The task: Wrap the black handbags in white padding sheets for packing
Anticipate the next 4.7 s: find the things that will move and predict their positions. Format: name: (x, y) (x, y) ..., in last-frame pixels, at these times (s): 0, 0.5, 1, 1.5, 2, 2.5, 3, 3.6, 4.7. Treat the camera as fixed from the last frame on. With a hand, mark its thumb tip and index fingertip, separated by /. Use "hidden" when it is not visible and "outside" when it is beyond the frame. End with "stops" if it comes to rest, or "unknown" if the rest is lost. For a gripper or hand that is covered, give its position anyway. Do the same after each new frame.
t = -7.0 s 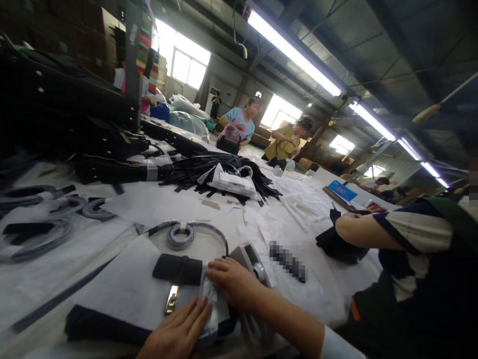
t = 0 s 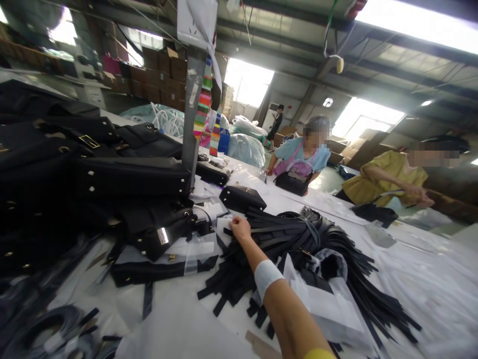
white foam padding sheet: (226, 227) (263, 281) hidden hidden hidden hidden hidden hidden hidden
right hand: (229, 220)/(232, 219) (291, 242)/(281, 235) unknown

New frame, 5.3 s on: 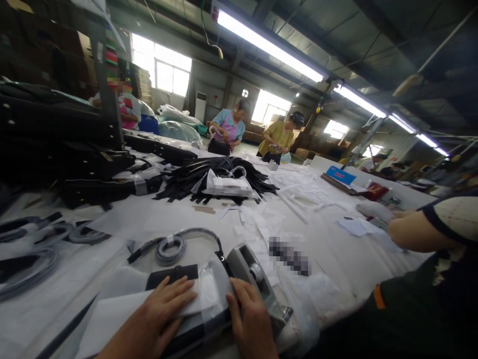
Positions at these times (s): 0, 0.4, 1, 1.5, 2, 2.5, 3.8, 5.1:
black handbag with gold clasp: (158, 309) (156, 305) (166, 304) (167, 311) (168, 309) (169, 306) (158, 310) (167, 292)
white foam padding sheet: (146, 315) (146, 314) (161, 317) (174, 303) (171, 297) (176, 299) (169, 308) (162, 300)
left hand: (179, 314)/(201, 293) (169, 321)/(192, 297) (193, 312)/(200, 282) (133, 350)/(154, 306) (121, 348)/(142, 316) outside/(123, 342) unknown
right hand: (234, 291)/(230, 276) (232, 304)/(224, 283) (234, 312)/(228, 279) (232, 307)/(226, 283) (178, 323)/(166, 301) (169, 323)/(163, 306) (158, 347)/(150, 321) (296, 262)/(298, 259)

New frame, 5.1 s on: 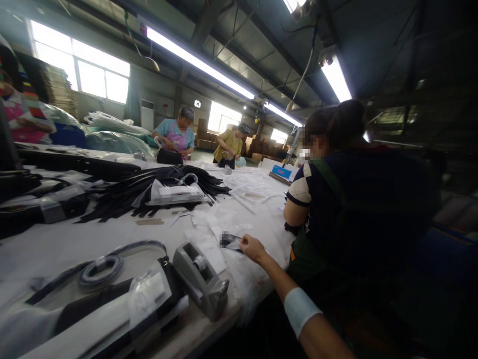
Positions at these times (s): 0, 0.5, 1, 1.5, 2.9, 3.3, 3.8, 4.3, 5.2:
black handbag with gold clasp: (97, 319) (87, 332) (73, 350) (74, 344) hidden hidden hidden (71, 342) (57, 283)
white foam padding sheet: (90, 331) (93, 331) (96, 330) (87, 335) hidden hidden hidden (86, 327) (51, 281)
thin translucent wrapping strip: (238, 254) (244, 253) (196, 271) (77, 303) (53, 337) (46, 335) (37, 339) (28, 352) (14, 353)
right hand: (238, 246)/(241, 243) (240, 236)/(243, 231) (179, 233)/(176, 237) outside (72, 304)/(81, 305) (62, 302)/(60, 315) (60, 300)/(73, 295) outside (99, 318)/(93, 300)

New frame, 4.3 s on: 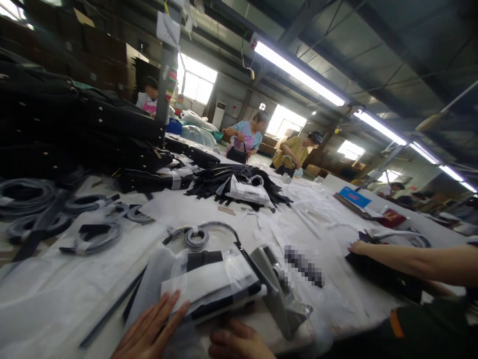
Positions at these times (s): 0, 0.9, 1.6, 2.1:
black handbag with gold clasp: (198, 287) (194, 240) (186, 225) (178, 223)
white foam padding sheet: (205, 281) (193, 237) (189, 215) (178, 206)
left hand: (158, 337)/(185, 307) (156, 275)/(151, 246) (159, 254)/(153, 230) (155, 241)/(151, 221)
right hand: (222, 336)/(218, 330) (209, 278)/(206, 262) (184, 281)/(178, 285) unknown

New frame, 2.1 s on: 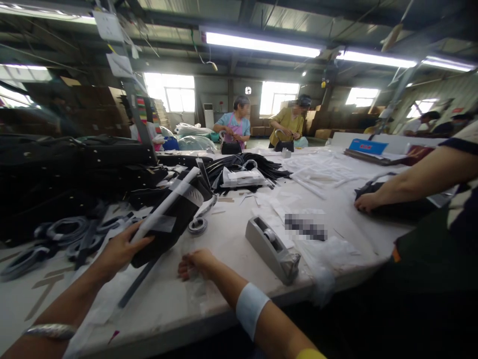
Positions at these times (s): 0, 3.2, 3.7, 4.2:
black handbag with gold clasp: (170, 217) hidden hidden (198, 262)
white foam padding sheet: (166, 204) hidden hidden (203, 256)
thin translucent wrapping strip: hidden (196, 253) (189, 258) (185, 263)

